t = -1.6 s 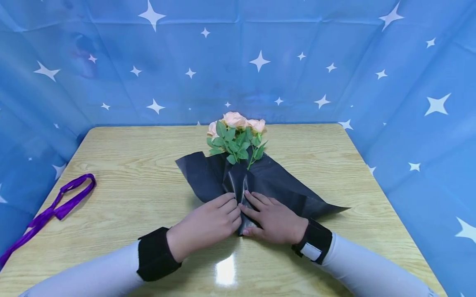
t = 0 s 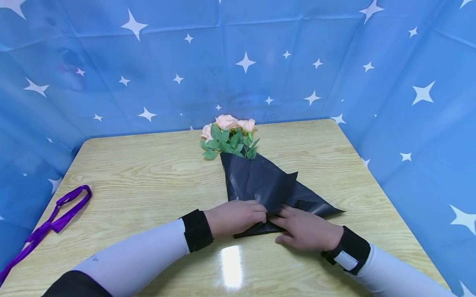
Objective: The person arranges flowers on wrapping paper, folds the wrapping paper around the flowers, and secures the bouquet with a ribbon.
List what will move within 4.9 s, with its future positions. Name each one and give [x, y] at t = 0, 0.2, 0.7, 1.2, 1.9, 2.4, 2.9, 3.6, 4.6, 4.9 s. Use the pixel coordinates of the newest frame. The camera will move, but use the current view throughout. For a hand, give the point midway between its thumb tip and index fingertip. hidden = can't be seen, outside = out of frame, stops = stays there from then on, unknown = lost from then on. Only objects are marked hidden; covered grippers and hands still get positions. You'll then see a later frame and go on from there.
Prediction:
left hand: [261, 221] [265, 207] [259, 204] [255, 197] [230, 168] [229, 168] [232, 180] [234, 238] [224, 165] [244, 179]
right hand: [269, 227] [274, 224] [275, 223] [261, 239] [265, 243] [236, 201] [236, 200] [237, 199] [236, 200] [241, 201]

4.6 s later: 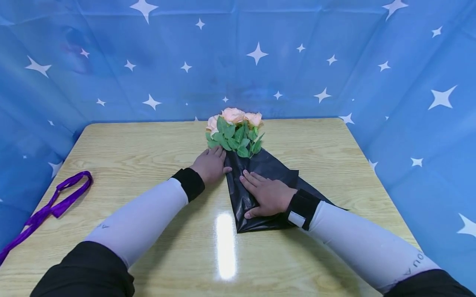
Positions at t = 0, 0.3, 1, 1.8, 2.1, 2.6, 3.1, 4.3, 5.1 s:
left hand: [229, 160] [249, 175] [253, 192] [279, 226] [280, 235] [281, 238] [281, 238] [258, 199] unknown
right hand: [240, 196] [245, 198] [277, 230] [292, 224] [311, 198] [324, 213] [290, 235] [336, 222] [291, 224]

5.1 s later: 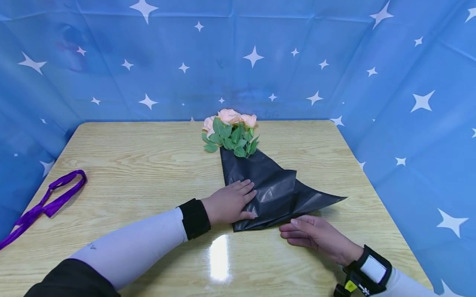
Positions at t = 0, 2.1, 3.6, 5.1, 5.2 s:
black wrapping paper: [264, 191] [231, 184] stops
right hand: [287, 221] [226, 198] [225, 208] [243, 153] [243, 156]

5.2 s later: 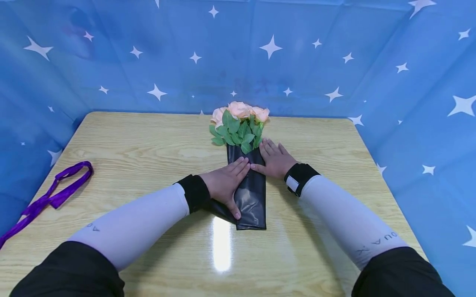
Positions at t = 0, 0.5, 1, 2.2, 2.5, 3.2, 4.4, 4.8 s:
right hand: [254, 155] [256, 194] [262, 230] [246, 233] stops

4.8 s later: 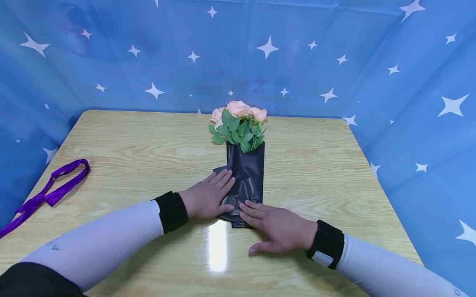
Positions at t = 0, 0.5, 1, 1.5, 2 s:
black wrapping paper: [239, 185] [239, 186] [241, 187] [261, 187] [301, 186]
bunch of pink roses: [238, 125] [238, 125] [239, 126] [259, 126] [300, 127]
left hand: [234, 193] [228, 201] [220, 196] [217, 196] [216, 196]
right hand: [243, 231] [233, 208] [228, 195] [253, 195] [291, 191]

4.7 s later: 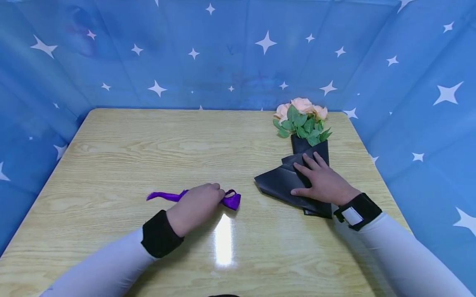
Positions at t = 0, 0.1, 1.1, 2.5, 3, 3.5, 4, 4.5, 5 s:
purple satin ribbon: [205, 199] [212, 206] [239, 213] [241, 194] [236, 212] [229, 215] [230, 213] [227, 218] [227, 218]
left hand: [217, 200] [224, 206] [239, 207] [117, 199] [87, 211] unknown
right hand: [292, 177] [290, 178] [251, 202] [328, 201] [348, 206] [359, 211] [360, 203] [319, 175] [299, 183]

